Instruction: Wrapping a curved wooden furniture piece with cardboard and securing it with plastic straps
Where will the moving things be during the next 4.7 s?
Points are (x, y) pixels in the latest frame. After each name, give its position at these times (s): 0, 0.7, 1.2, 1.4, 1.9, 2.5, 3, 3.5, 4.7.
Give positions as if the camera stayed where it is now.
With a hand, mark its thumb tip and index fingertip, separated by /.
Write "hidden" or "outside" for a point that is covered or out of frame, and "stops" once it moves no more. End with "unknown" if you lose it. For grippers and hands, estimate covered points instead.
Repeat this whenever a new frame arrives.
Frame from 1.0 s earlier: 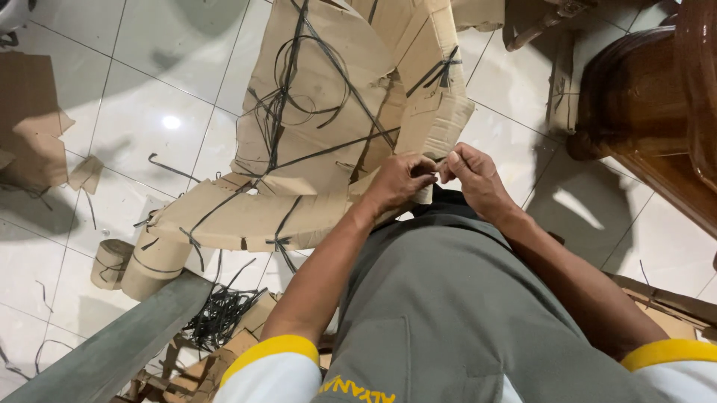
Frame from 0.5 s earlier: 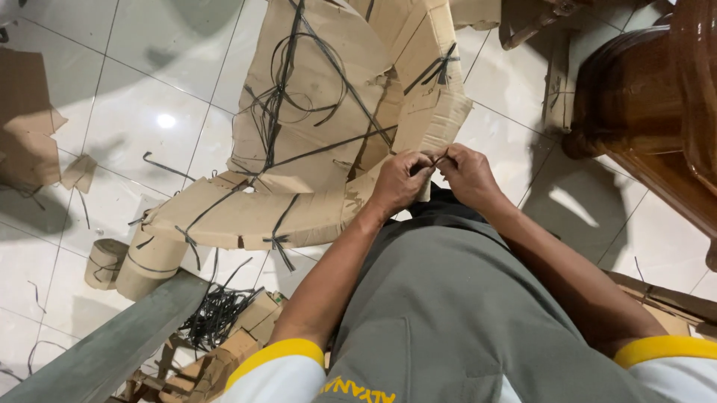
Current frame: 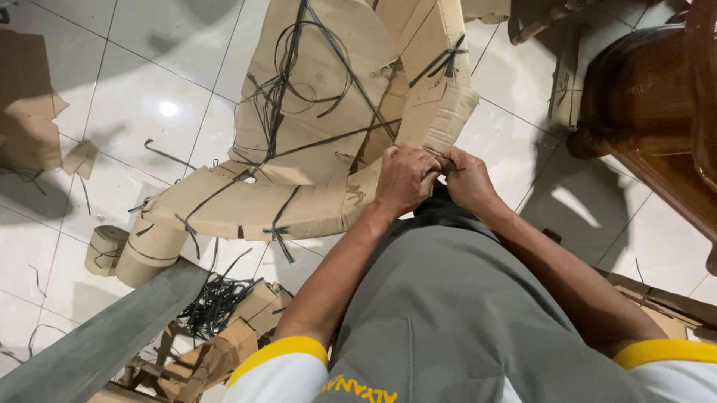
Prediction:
black plastic strap: (441, 166) (425, 148) (423, 144) (421, 152) (421, 152) (420, 156) (420, 161) (422, 161) (408, 154)
left hand: (437, 174)/(438, 168) (424, 153)/(425, 151) (420, 156)/(411, 134) (421, 161)/(413, 130) (423, 160)/(419, 159) (423, 169)/(419, 167) (405, 170)/(404, 168) (430, 185)/(408, 169) (341, 173)/(326, 172)
right hand: (447, 163)/(439, 163) (429, 160)/(427, 139) (428, 153)/(431, 144) (428, 151)/(426, 146) (433, 163)/(431, 160) (429, 158)/(428, 160) (442, 164)/(445, 166) (434, 138)/(449, 143) (417, 91)/(425, 97)

